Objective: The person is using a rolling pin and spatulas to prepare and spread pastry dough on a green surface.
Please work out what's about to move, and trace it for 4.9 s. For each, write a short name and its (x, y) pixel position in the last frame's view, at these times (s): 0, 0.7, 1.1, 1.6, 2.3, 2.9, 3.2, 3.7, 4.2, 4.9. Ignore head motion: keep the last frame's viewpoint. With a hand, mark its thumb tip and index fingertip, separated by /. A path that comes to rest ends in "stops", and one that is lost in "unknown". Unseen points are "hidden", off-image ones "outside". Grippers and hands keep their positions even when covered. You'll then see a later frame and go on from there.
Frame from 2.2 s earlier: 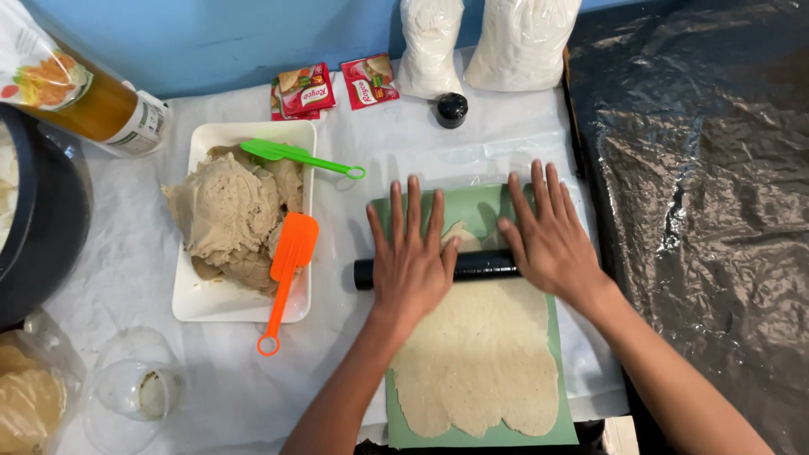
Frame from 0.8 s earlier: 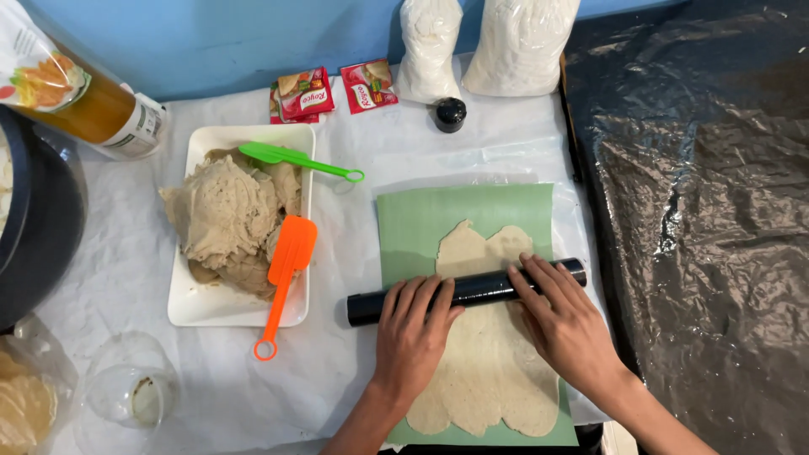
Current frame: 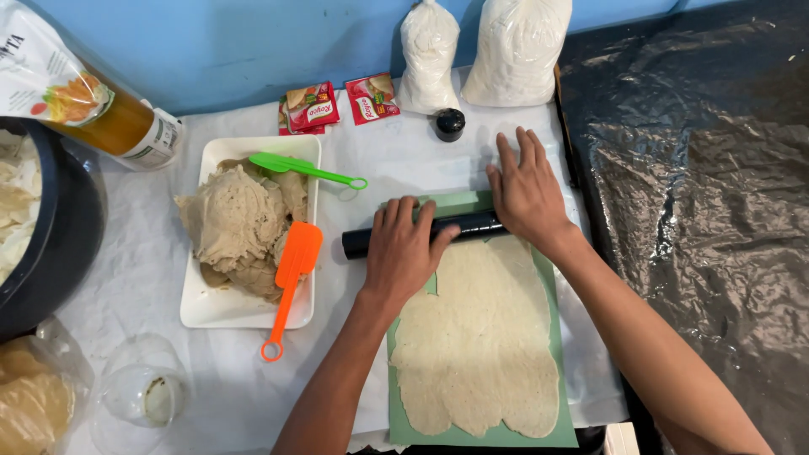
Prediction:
black rolling pin: (449, 230) (352, 266) (344, 275) stops
orange spatula: (291, 282) (291, 282) (288, 283) (265, 285) (263, 296) (287, 285) (278, 302) (282, 314) (341, 331) (377, 305)
small lump of dough: hidden hidden hidden hidden hidden (301, 263) (299, 264) (304, 267) (363, 279) (425, 280)
left hand: (455, 232)/(429, 207) (369, 283)/(337, 265) (327, 289)/(301, 275) (257, 306)/(247, 282) (256, 304)/(251, 307) (286, 289)/(288, 305) (277, 296)/(283, 323) (280, 300)/(284, 334) (335, 321)/(340, 325) (367, 328)/(381, 285)
right hand: (493, 168)/(504, 136) (506, 217)/(509, 192) (459, 233)/(459, 206) (339, 289)/(338, 266) (313, 300)/(324, 273) (313, 301)/(324, 278) (317, 304)/(317, 274) (318, 292)/(313, 262) (422, 266)/(417, 241) (458, 285)/(450, 262)

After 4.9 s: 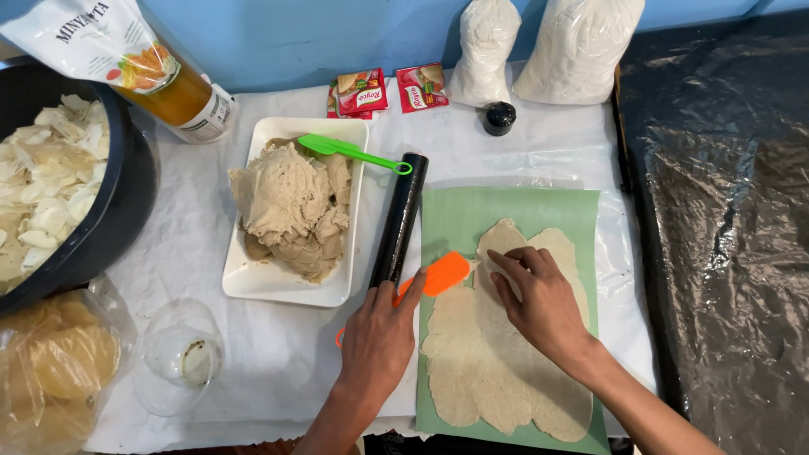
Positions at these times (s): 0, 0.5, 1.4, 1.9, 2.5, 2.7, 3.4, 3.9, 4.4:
orange spatula: (412, 291) (404, 301) (422, 288) (453, 300) (433, 298) (434, 308) (418, 298) (399, 306) (329, 262)
small lump of dough: (464, 270) (457, 275) (455, 276) (449, 275) (445, 274) (447, 275) (453, 277) (456, 276) (457, 282)
left hand: (402, 313)/(419, 271) (396, 324)/(415, 283) (412, 314)/(427, 270) (444, 324)/(449, 287) (430, 328)/(441, 271) (434, 336)/(449, 287) (412, 328)/(433, 276) (402, 336)/(412, 280) (344, 292)/(338, 246)
right hand: (497, 279)/(491, 254) (484, 299)/(475, 274) (496, 308)/(485, 276) (502, 293)/(479, 276) (555, 241)/(549, 225) (571, 215)/(582, 193) (592, 213)/(598, 198) (592, 209)/(600, 190) (594, 207)/(597, 182)

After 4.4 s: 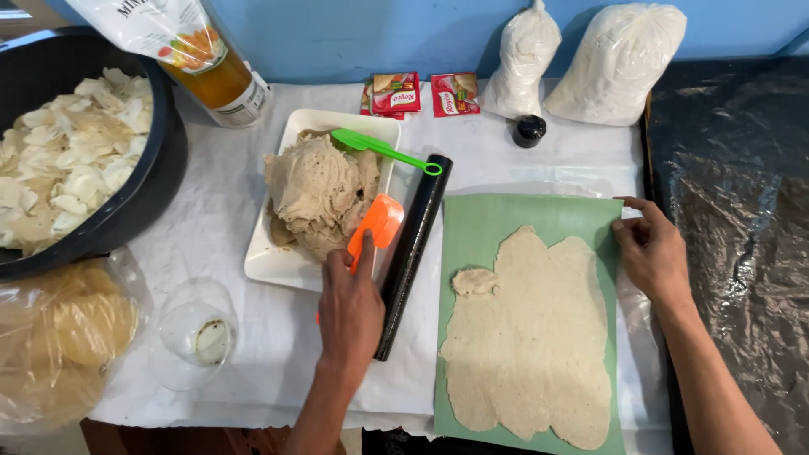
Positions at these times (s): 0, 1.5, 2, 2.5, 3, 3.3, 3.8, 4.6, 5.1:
black rolling pin: (407, 255) (506, 278) (511, 319) (516, 297) (517, 254) (524, 253) (523, 316) (518, 298) (519, 293)
left hand: (365, 282)/(365, 236) (467, 295)/(478, 252) (453, 335)/(455, 300) (464, 317)/(462, 275) (474, 236)/(459, 204) (473, 279)/(466, 239) (473, 339)/(467, 300) (481, 298)/(459, 251) (482, 293)/(462, 247)
right hand: (617, 225)/(622, 201) (531, 252)/(552, 206) (527, 338)/(543, 294) (525, 305)/(539, 261) (523, 213)/(531, 175) (518, 215)/(521, 198) (520, 335)/(532, 285) (517, 282)/(540, 233) (520, 274)/(539, 228)

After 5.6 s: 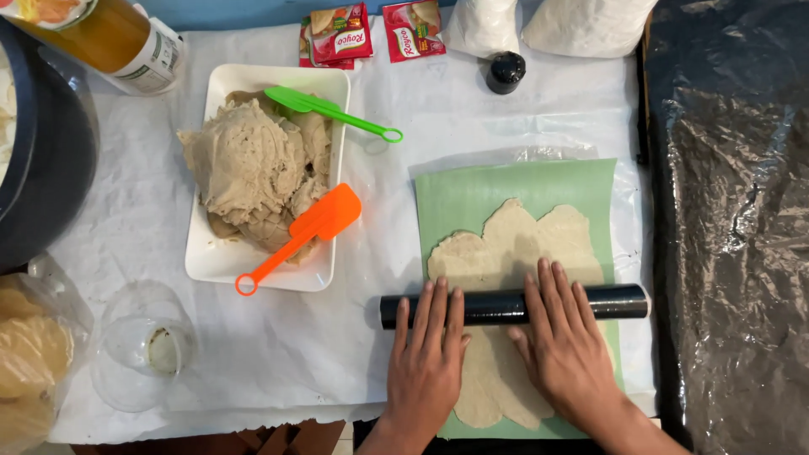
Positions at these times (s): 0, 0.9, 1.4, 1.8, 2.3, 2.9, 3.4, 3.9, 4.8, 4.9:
black rolling pin: (514, 306) (516, 278) (516, 295) (518, 257) (512, 213) (531, 218) (516, 276) (510, 224) (509, 283) (506, 271)
green sheet mat: (525, 297) (525, 297) (525, 297) (531, 309) (526, 309) (530, 331) stops
flattened dough sheet: (522, 318) (527, 321) (526, 322) (527, 326) (525, 327) (527, 347) (522, 344) stops
left hand: (468, 338)/(456, 291) (468, 281)/(444, 233) (454, 319)/(443, 286) (476, 266)/(440, 214) (466, 176)/(442, 131) (469, 250)/(463, 202) (469, 299)/(457, 256) (480, 195)/(454, 138) (473, 301)/(462, 255) (475, 278)/(453, 229)
right hand: (513, 330)/(532, 276) (506, 256)/(526, 201) (503, 309)/(532, 243) (518, 256)/(545, 198) (517, 155)/(529, 118) (547, 175)/(549, 171) (539, 287)/(547, 238) (536, 173)/(554, 124) (561, 294)/(566, 243) (558, 268)/(568, 216)

